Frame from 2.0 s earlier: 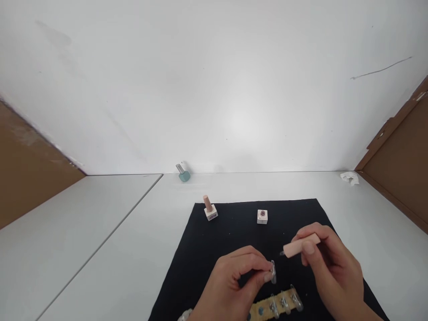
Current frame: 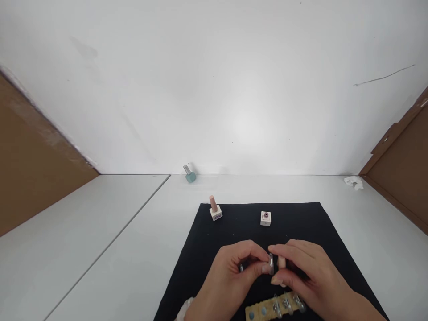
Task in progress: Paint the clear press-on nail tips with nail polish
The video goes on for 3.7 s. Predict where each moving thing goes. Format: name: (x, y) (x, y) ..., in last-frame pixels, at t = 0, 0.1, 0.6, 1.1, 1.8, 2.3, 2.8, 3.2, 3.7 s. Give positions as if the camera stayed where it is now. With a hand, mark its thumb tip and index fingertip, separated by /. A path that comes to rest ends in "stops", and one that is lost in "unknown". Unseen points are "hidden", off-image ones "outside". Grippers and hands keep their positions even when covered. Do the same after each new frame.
pale pink nail polish brush cap: (282, 262) (290, 251) (294, 251) (288, 265) (287, 277) (288, 282) (296, 295) (297, 296) (299, 299)
clear nail tip on a small metal stand: (272, 264) (269, 261) (274, 264) (274, 267) (274, 274) (275, 277) (276, 286) stops
left hand: (266, 263)/(271, 270) (262, 258)/(269, 268) (265, 263)/(273, 275) (268, 264)/(277, 276) (267, 266)/(275, 281) (265, 267)/(276, 284) (269, 271)/(279, 290) (266, 273)/(278, 297) (267, 275)/(277, 299)
right hand: (277, 271)/(268, 255) (288, 253)/(278, 236) (291, 245)/(294, 248) (293, 253)/(274, 255) (284, 262)/(279, 279) (279, 262)/(276, 279) (280, 270)/(289, 286) (277, 272)/(289, 285) (276, 269)/(284, 287)

